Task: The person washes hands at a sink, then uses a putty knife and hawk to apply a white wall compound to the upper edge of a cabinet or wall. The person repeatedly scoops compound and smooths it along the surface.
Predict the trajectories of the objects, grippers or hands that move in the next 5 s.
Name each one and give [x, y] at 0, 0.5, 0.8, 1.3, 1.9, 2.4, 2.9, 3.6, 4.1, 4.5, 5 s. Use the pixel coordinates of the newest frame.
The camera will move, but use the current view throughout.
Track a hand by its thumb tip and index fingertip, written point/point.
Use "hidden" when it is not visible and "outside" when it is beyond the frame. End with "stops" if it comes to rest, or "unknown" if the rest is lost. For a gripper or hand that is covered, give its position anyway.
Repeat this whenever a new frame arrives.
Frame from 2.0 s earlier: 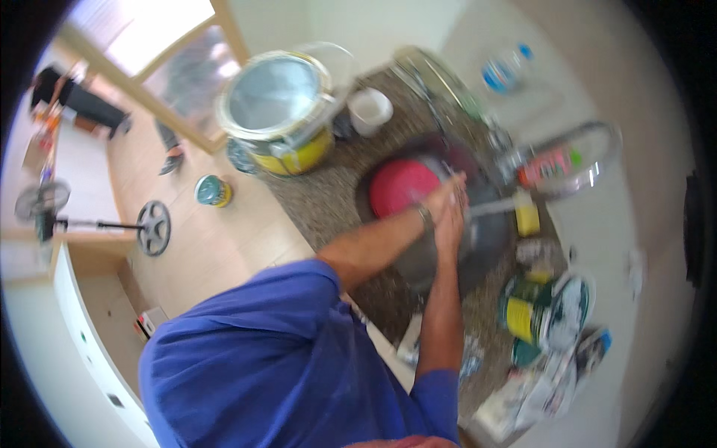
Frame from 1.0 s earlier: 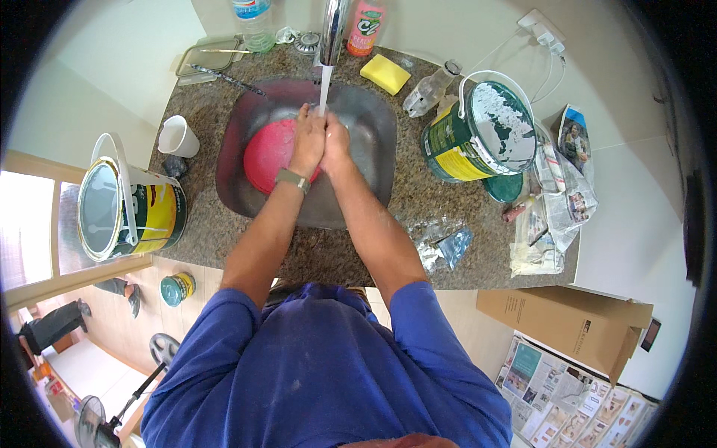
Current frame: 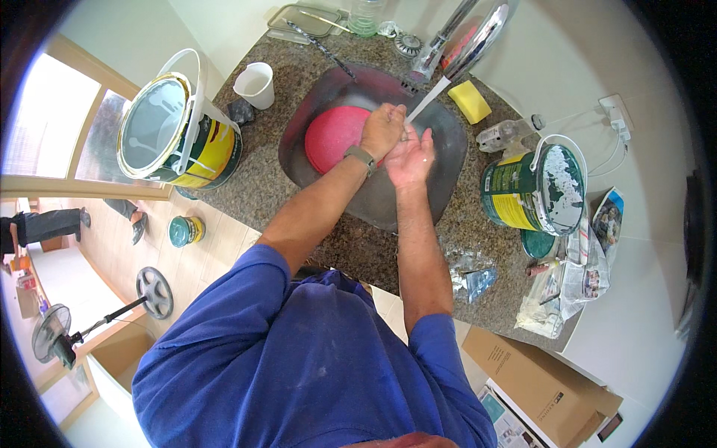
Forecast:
chrome faucet handle: [413, 80] [413, 80] [413, 80] [413, 80] [413, 80] [413, 80] [421, 60] hidden hidden hidden hidden
left hand: [403, 110]/[401, 117] [428, 145]/[422, 132] [412, 115]/[414, 119] [444, 211]/[460, 210] [416, 113]/[415, 115] [405, 106]/[404, 118] [435, 61]/[423, 50] [348, 160]/[344, 154] [454, 223]/[452, 207] [454, 225]/[449, 219] [459, 227]/[454, 222]
right hand: [430, 129]/[400, 113] [419, 122]/[418, 120] [389, 128]/[401, 114] [383, 138]/[385, 138] [396, 146]/[400, 120] [393, 155]/[394, 135] [422, 169]/[423, 167] [429, 192]/[433, 167] [448, 252]/[443, 231] [454, 260]/[449, 241] [456, 259]/[449, 241]

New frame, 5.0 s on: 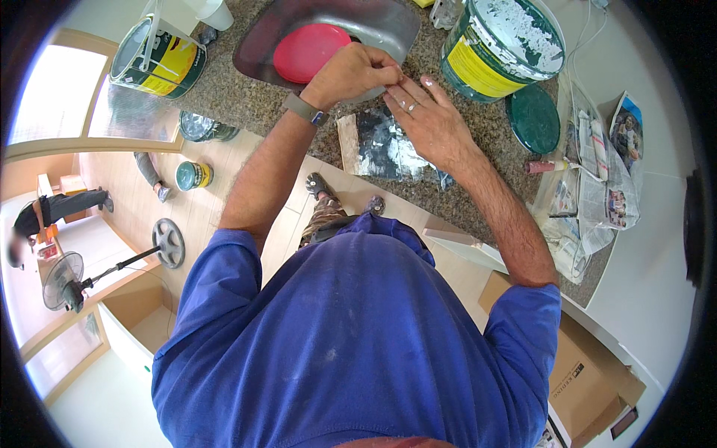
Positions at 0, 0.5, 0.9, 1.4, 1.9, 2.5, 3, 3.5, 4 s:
wide metal scraper with taped grip: [370, 143] [370, 143] [370, 143] [370, 143] [370, 143] [370, 143] [369, 143] [375, 143] [385, 144]
small blue putty knife: [445, 179] [445, 179] [445, 179] [445, 179] [445, 179] [445, 179] [444, 165] [455, 172] [468, 172]
left hand: [396, 75]/[396, 76] [393, 72]/[393, 75] [392, 73]/[395, 77] [405, 80]/[408, 79] [400, 82]/[406, 80] [331, 129]/[319, 110] [349, 145]/[340, 115] [361, 144]/[347, 118] [373, 133]/[369, 117]
right hand: [408, 121]/[394, 98] [404, 119]/[391, 99] [403, 120]/[389, 100] [396, 121]/[380, 99] [391, 122]/[377, 103] [472, 158]/[467, 135] [466, 166]/[469, 148] [478, 157]/[479, 145] [484, 148]/[483, 140]

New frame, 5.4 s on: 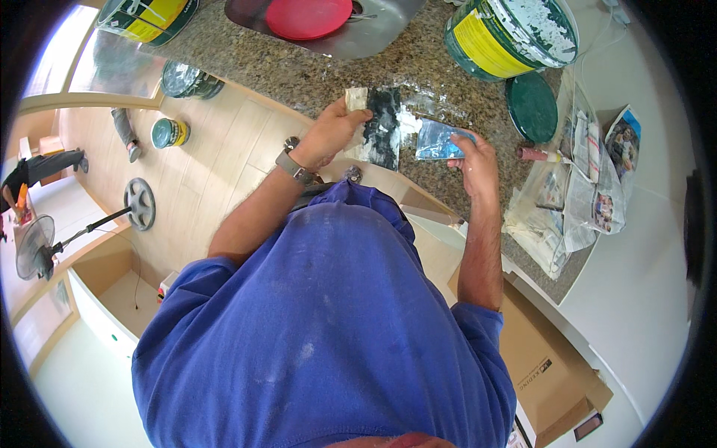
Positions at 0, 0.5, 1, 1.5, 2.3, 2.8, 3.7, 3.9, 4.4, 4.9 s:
wide metal scraper with taped grip: [375, 125] [380, 127] [390, 120] [374, 105] [365, 117] [372, 120] [368, 119] [361, 126] [365, 126] [372, 128]
small blue putty knife: [441, 141] [427, 136] [455, 129] [441, 138] [456, 139] [461, 133] [414, 129] [424, 116] [432, 133] [421, 129]
left hand: [368, 113]/[374, 108] [378, 114]/[381, 109] [381, 114]/[384, 107] [362, 97]/[378, 94] [350, 107]/[356, 105] [353, 106]/[367, 105] [353, 108]/[359, 104] [349, 118]/[355, 112] [359, 117]/[362, 113] [369, 118]/[370, 114]
right hand: [455, 136]/[450, 132] [444, 128]/[438, 126] [467, 124]/[459, 117] [444, 156]/[439, 136] [464, 132]/[457, 128] [470, 124]/[464, 119] [427, 164]/[422, 148] [432, 139]/[431, 127] [454, 137]/[450, 137] [443, 132]/[437, 130]

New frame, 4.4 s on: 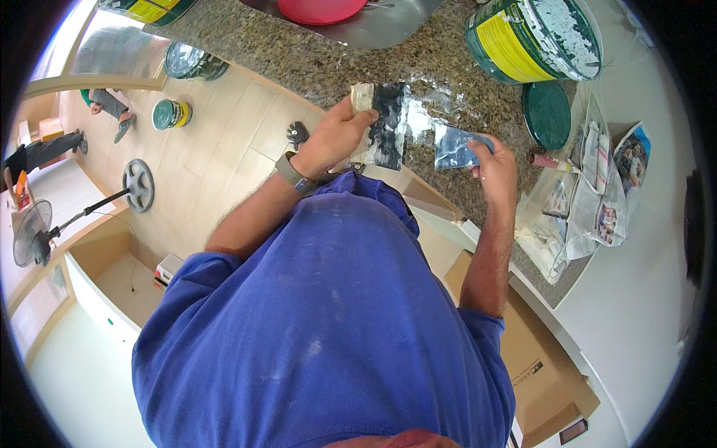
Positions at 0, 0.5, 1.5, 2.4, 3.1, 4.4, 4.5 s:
wide metal scraper with taped grip: [380, 123] [387, 125] [390, 111] [395, 109] [298, 108] [72, 154] [73, 140]
small blue putty knife: [459, 148] [445, 140] [466, 117] [490, 119] [485, 111] [135, 71] [135, 63]
left hand: [373, 113]/[376, 108] [383, 115]/[385, 110] [381, 105]/[386, 94] [377, 96]/[392, 93] [272, 106]/[295, 91] [67, 167]/[69, 157] [67, 153]/[70, 142]
right hand: [469, 141]/[465, 139] [458, 135]/[452, 131] [487, 125]/[482, 113] [506, 136]/[506, 124] [503, 123]/[494, 118] [140, 65]/[141, 64] [139, 56]/[140, 56]

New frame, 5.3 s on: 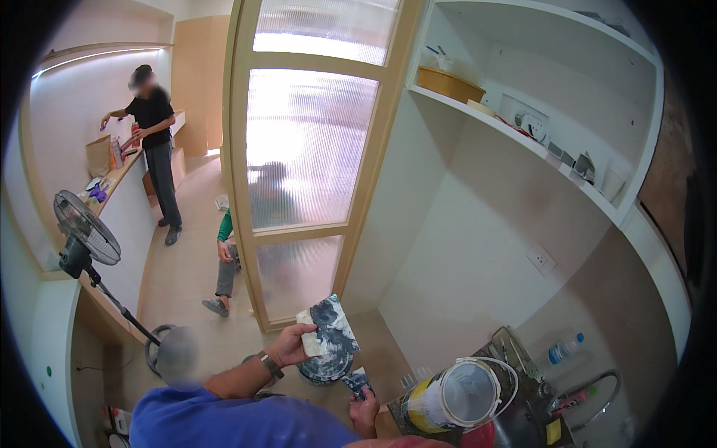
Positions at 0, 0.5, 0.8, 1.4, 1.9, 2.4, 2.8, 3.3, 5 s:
wide metal scraper with taped grip: [327, 328] [298, 311] [273, 312] [249, 310] [264, 304] [288, 291] [342, 231] [363, 168] [362, 162]
small blue putty knife: [357, 382] [359, 371] [364, 362] [371, 338] [376, 340] [375, 302] [408, 241] [431, 190] [412, 109]
left hand: [314, 326]/[328, 321] [286, 309]/[301, 306] [259, 310]/[272, 306] [238, 308]/[250, 304] [251, 302]/[264, 299] [275, 286]/[291, 289] [329, 231]/[343, 236] [355, 171]/[365, 173] [358, 168]/[366, 169]
right hand: [366, 388]/[367, 385] [368, 376]/[370, 374] [370, 368]/[371, 366] [377, 345]/[377, 344] [383, 347]/[383, 345] [381, 308]/[383, 305] [412, 248]/[413, 246] [438, 192]/[439, 189] [418, 113]/[418, 111]

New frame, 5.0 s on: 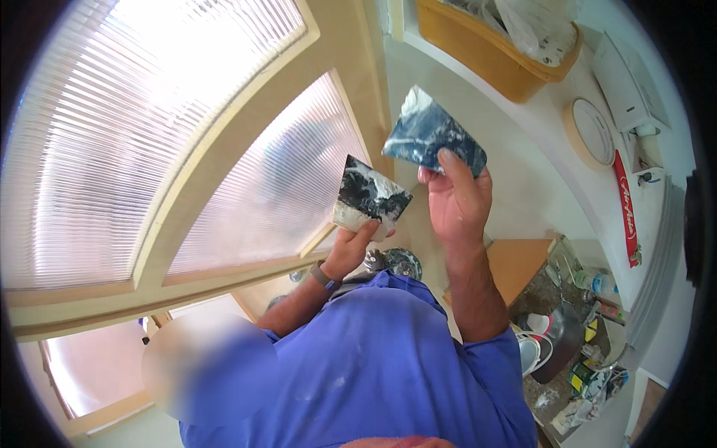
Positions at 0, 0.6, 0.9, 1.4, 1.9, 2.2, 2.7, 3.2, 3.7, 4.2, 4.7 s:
wide metal scraper with taped grip: [371, 198] [363, 215] [363, 218] [362, 218] [360, 219] [361, 220] [362, 220] [363, 221] stops
small blue putty knife: [431, 137] [401, 58] [399, 54] [381, 47] [380, 38] [377, 37] [373, 32] [374, 24] [369, 21] [376, 20] [371, 16]
left hand: [374, 223]/[381, 205] [360, 238]/[369, 218] [358, 241]/[368, 219] unknown
right hand: [449, 152]/[447, 142] [403, 73]/[408, 49] [398, 69]/[405, 45] [372, 77]/[383, 48] [378, 66]/[388, 38] [367, 74]/[381, 43] [364, 69]/[377, 38] [360, 62]/[377, 28] [355, 58]/[373, 24] [366, 52]/[380, 21] [356, 46]/[374, 12]

